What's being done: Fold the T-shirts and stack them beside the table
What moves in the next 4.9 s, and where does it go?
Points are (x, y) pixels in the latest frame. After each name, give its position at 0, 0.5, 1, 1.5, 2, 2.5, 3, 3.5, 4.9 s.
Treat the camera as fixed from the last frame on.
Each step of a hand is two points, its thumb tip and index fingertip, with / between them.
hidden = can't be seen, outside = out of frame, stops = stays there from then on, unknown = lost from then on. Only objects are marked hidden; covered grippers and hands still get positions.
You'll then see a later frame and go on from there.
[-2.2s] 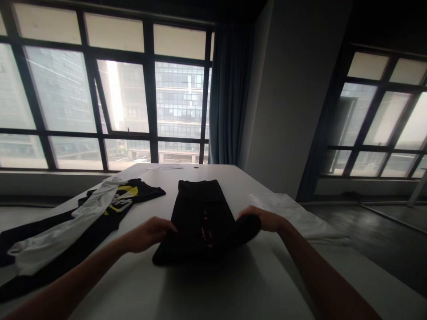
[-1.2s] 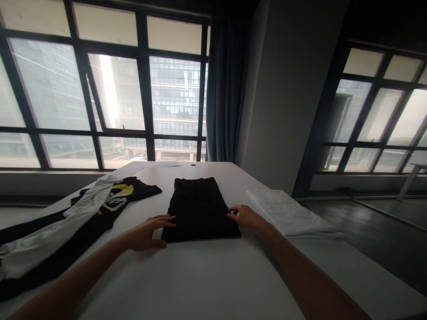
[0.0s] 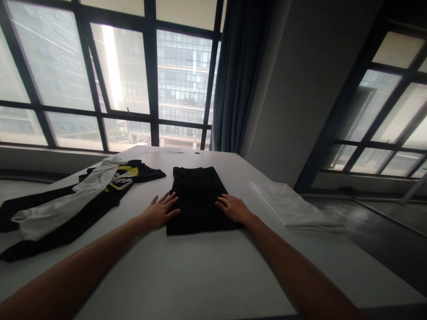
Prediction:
black T-shirt with red print: (199, 201) (201, 201) (202, 212) (194, 194) (196, 195) (194, 193) (191, 195) (195, 194) (215, 164)
left hand: (180, 211)/(181, 198) (167, 211)/(176, 206) (170, 212)/(174, 214) (174, 197)/(169, 186) (170, 198)/(172, 190) (192, 189)/(189, 185) (185, 184)/(178, 179) (192, 199)/(190, 190) (176, 187)/(177, 185)
right hand: (216, 203)/(216, 198) (236, 209)/(227, 198) (236, 214)/(232, 215) (221, 197)/(220, 191) (227, 205)/(220, 199) (196, 188)/(197, 180) (199, 183)/(208, 179) (206, 186)/(212, 183) (225, 148)/(229, 144)

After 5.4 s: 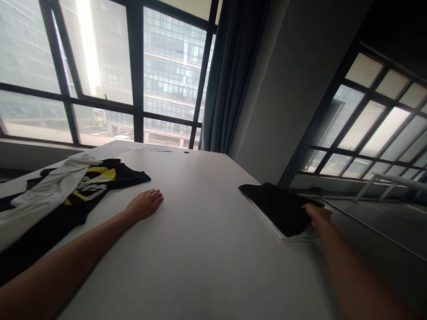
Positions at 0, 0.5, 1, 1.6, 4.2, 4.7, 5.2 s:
black T-shirt with red print: (250, 191) (286, 208) stops
black T-shirt with yellow and white graphic: (91, 186) (91, 186) (91, 186) (99, 187) (190, 203) (193, 206) (192, 211)
white T-shirt: (37, 200) (37, 200) (37, 200) (37, 200) hidden outside outside
plain black garment: (37, 240) (37, 240) (37, 240) (37, 240) hidden (63, 206) (61, 186)
left hand: (163, 199)/(165, 199) (161, 199)/(162, 198) (138, 190)/(137, 187) (132, 189)/(130, 193) unknown

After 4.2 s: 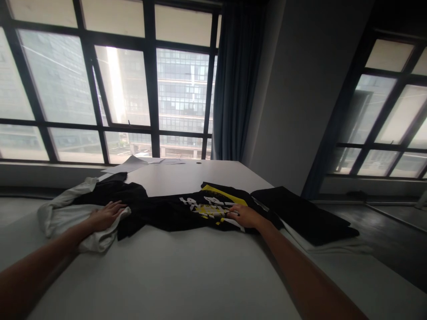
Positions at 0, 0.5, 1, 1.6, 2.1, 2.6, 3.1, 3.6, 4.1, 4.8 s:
black T-shirt with yellow and white graphic: (204, 211) (207, 214) (207, 219) (206, 221) (198, 242) (195, 244) (194, 239) (193, 157) (185, 209) (187, 229)
white T-shirt: hidden (35, 222) (45, 226) stops
plain black garment: hidden (101, 214) (99, 197) stops
right hand: (227, 215)/(228, 213) (223, 227)/(225, 214) (233, 214)/(234, 212) (229, 216)/(238, 210) (241, 212)/(248, 213) unknown

